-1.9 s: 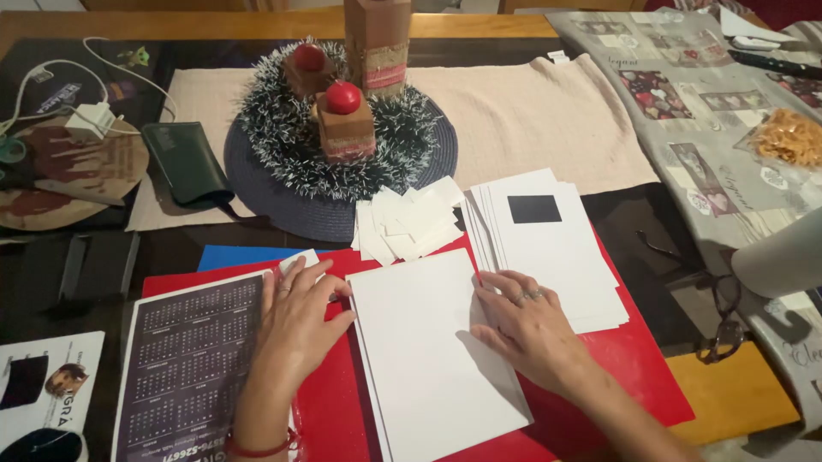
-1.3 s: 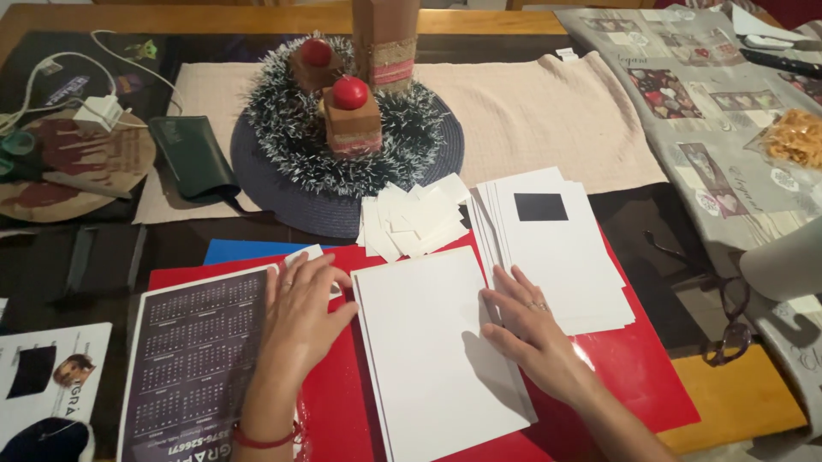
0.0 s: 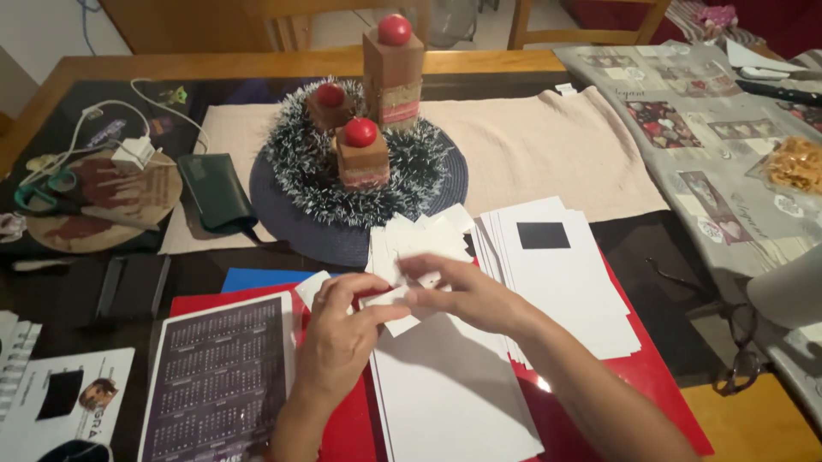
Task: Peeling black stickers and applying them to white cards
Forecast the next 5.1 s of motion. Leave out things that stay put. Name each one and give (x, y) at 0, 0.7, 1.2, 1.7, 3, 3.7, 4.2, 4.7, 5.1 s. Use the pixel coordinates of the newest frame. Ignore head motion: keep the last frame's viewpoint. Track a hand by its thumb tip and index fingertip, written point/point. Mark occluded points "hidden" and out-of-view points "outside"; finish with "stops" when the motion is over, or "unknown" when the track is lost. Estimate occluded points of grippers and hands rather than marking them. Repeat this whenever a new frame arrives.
black rectangular sticker: (397, 309) (390, 287) (396, 281) (397, 279) (401, 288) (402, 289) (404, 289) (405, 288) (391, 294)
left hand: (375, 310)/(403, 304) (387, 305)/(390, 292) (407, 322)/(391, 269) (430, 336)/(392, 272) (424, 343)/(393, 270) (429, 346)/(395, 272) (428, 345)/(396, 269) (418, 329)/(396, 270) (387, 306)/(391, 301)
right hand: (408, 294)/(396, 268) (399, 282)/(407, 274) (403, 283)/(398, 271) (403, 282)/(396, 273) (407, 284)/(401, 272) (409, 280)/(403, 275) (409, 283)/(404, 270) (412, 279)/(414, 276) (402, 298)/(401, 297)

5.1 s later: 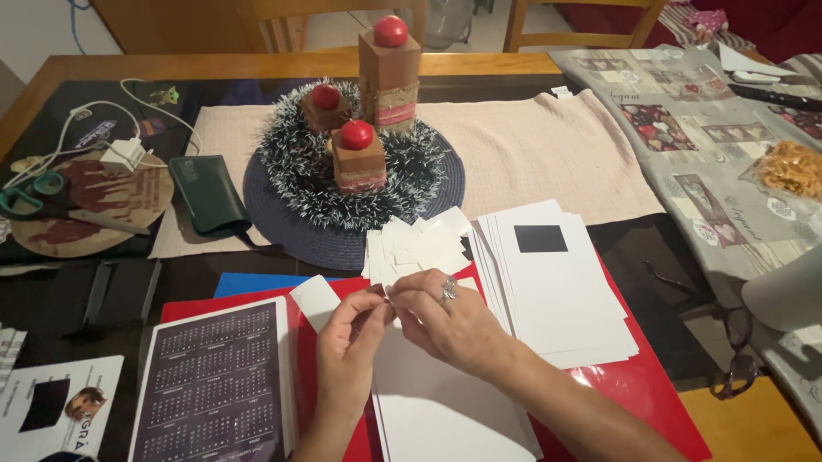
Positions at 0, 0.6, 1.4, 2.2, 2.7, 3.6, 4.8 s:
black rectangular sticker: (388, 298) (371, 268) (385, 292) (423, 325) (416, 324) (451, 280) (414, 324)
white sticker backing paper: (392, 295) (429, 214) (446, 226) stops
left hand: (384, 310)/(387, 305) (344, 299)/(352, 295) (364, 305)/(367, 298) (394, 361)/(364, 301) stops
right hand: (399, 301)/(399, 301) (462, 202)/(457, 215) (422, 274)/(428, 274) (443, 302)/(445, 308) (436, 301)/(436, 308) (479, 273)/(478, 284) (433, 301)/(434, 308)

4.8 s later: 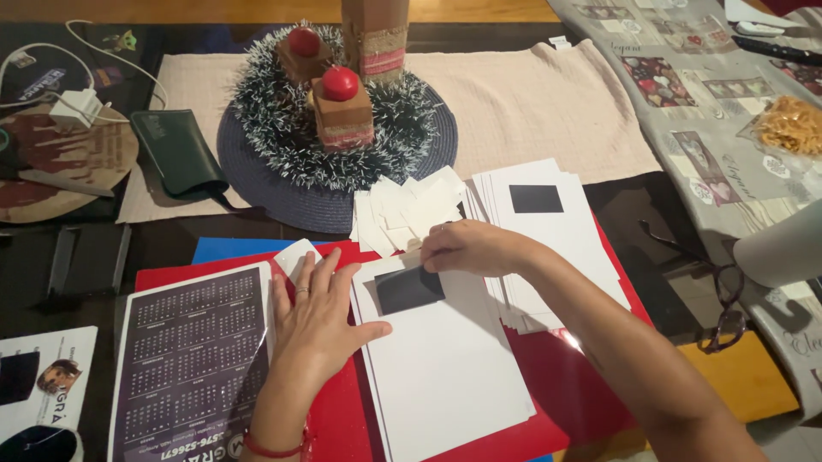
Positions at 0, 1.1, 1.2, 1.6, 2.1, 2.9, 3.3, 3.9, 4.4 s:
right hand: (429, 265)/(429, 272) (431, 265)/(434, 273) (431, 265)/(433, 272) (428, 274)/(435, 275) (423, 280)/(439, 260) (388, 296)/(379, 283) (443, 297)/(433, 268) (401, 308)/(387, 285) (477, 296)/(477, 266)

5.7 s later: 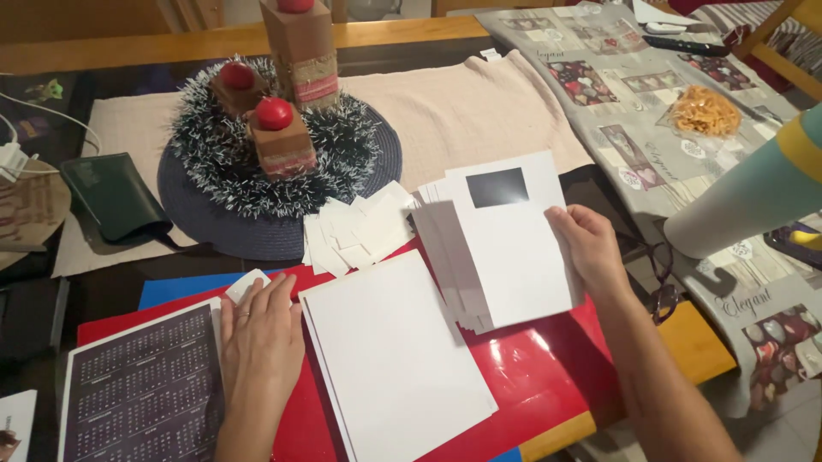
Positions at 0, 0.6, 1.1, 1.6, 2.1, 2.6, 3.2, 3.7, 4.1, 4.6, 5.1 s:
black rectangular sticker: (497, 187) (480, 204) stops
black rectangular sticker: (248, 284) (248, 284) (248, 284) (248, 284) (255, 291) (255, 298) (334, 267) (319, 271) (316, 260) stops
white card: (514, 240) (504, 249) stops
left hand: (296, 312)/(292, 278) (291, 320)/(259, 280) (285, 313)/(263, 291) (287, 320)/(260, 287) (282, 313)/(261, 289) (249, 283)/(249, 275) (301, 291)/(307, 271) (328, 298)/(322, 268) (356, 312)/(321, 257) (362, 316)/(324, 257) (363, 316)/(324, 259)
right hand: (551, 212)/(555, 231) (538, 224)/(548, 239) (528, 223)/(548, 215) (515, 230)/(529, 209) (496, 244)/(502, 226) (377, 274)/(379, 260) (344, 255)/(344, 257) (331, 266)/(327, 260) stops

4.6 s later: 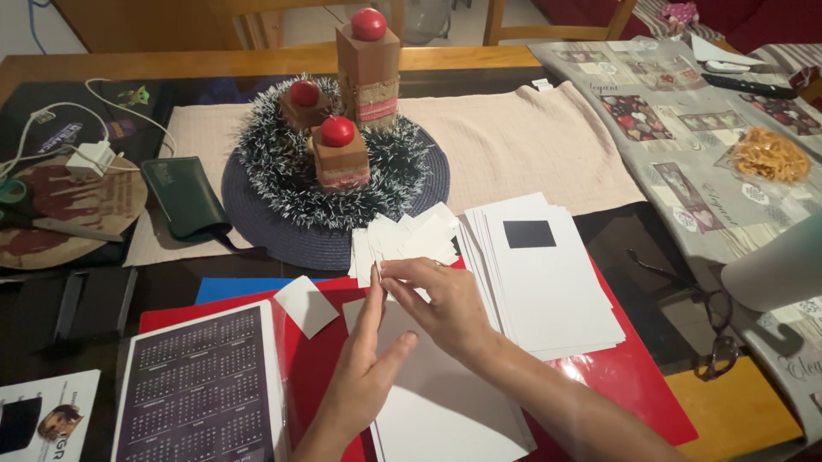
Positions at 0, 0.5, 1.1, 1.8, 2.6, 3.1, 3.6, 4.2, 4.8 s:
black rectangular sticker: (380, 280) (380, 282) (382, 283) (382, 284) (385, 289) (386, 289) (384, 288) (368, 299) (364, 270)
white sticker backing paper: hidden hidden hidden hidden hidden hidden hidden (373, 292) (427, 223)
left hand: (409, 337)/(376, 273) (410, 336)/(375, 275) (412, 338)/(377, 275) (413, 341)/(376, 276) (415, 343)/(379, 276) (416, 343)/(379, 275) (414, 345)/(377, 276) (368, 312)/(372, 303) (337, 298)/(348, 293)
right hand: (386, 284)/(382, 272) (387, 281)/(382, 273) (388, 283)/(383, 272) (387, 283)/(383, 274) (390, 279)/(386, 278) (392, 276)/(386, 276) (390, 282)/(382, 275) (378, 297)/(381, 296) (460, 214)/(451, 178)

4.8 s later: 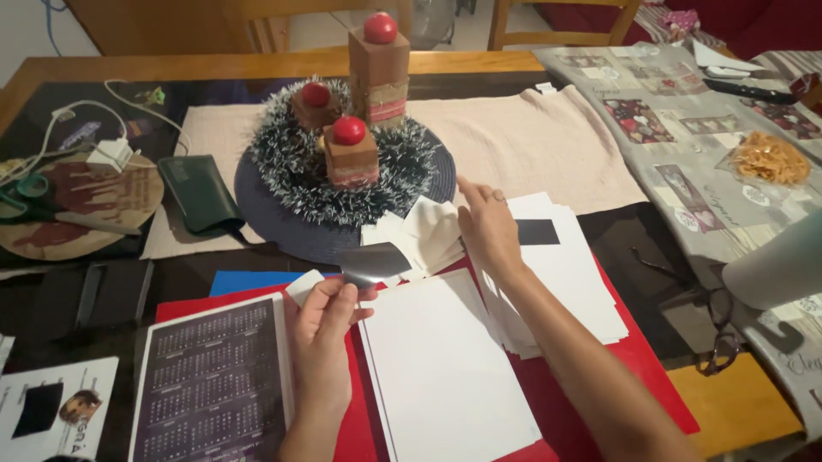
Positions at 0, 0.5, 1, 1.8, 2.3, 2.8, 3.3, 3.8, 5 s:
black rectangular sticker: (374, 262) (393, 274) (431, 302) (415, 317) stops
left hand: (348, 288)/(359, 284) (369, 296)/(382, 283) (399, 344)/(355, 280) (391, 347)/(362, 295) stops
right hand: (466, 211)/(457, 176) (426, 256)/(431, 256) (457, 282)/(456, 290) (434, 293)/(435, 300) (434, 292)/(434, 299) (433, 293)/(437, 299) (426, 306)/(443, 295) (428, 310)/(419, 293) (424, 331)/(411, 306)

